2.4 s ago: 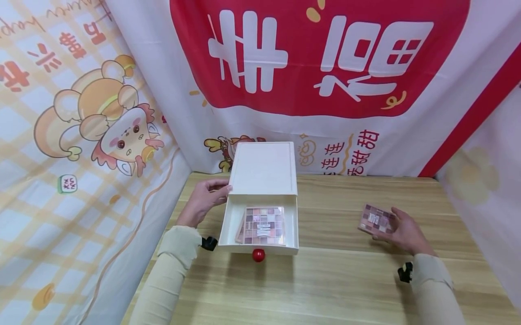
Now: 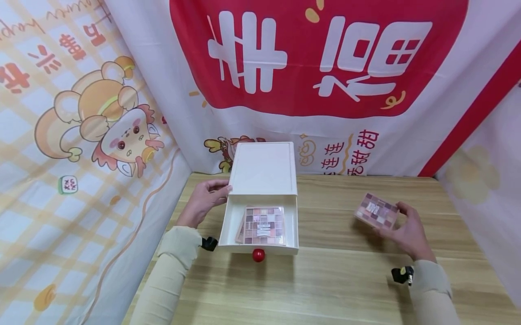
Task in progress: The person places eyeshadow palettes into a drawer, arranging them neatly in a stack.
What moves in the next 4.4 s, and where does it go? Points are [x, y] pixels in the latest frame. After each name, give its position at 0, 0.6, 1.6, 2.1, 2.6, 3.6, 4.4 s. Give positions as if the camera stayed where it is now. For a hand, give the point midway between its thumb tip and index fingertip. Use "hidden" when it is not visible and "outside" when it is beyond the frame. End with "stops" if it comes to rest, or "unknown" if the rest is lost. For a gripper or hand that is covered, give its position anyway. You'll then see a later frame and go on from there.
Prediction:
pink eyeshadow palette: [377, 212] [369, 205] [346, 194] [330, 192] [310, 197] [276, 213] [264, 220]
right hand: [382, 214] [375, 207] [353, 199] [336, 198] [317, 200] [283, 212] [268, 217]

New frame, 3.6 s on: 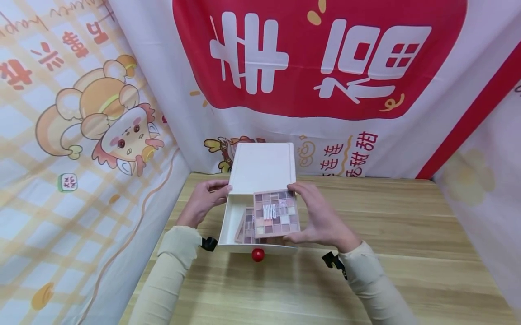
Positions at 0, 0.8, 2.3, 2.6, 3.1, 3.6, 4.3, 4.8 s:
pink eyeshadow palette: [276, 213] [264, 219] stops
right hand: [283, 212] [268, 217] [273, 228] [262, 252] [257, 269] [256, 268] [256, 258] [254, 253]

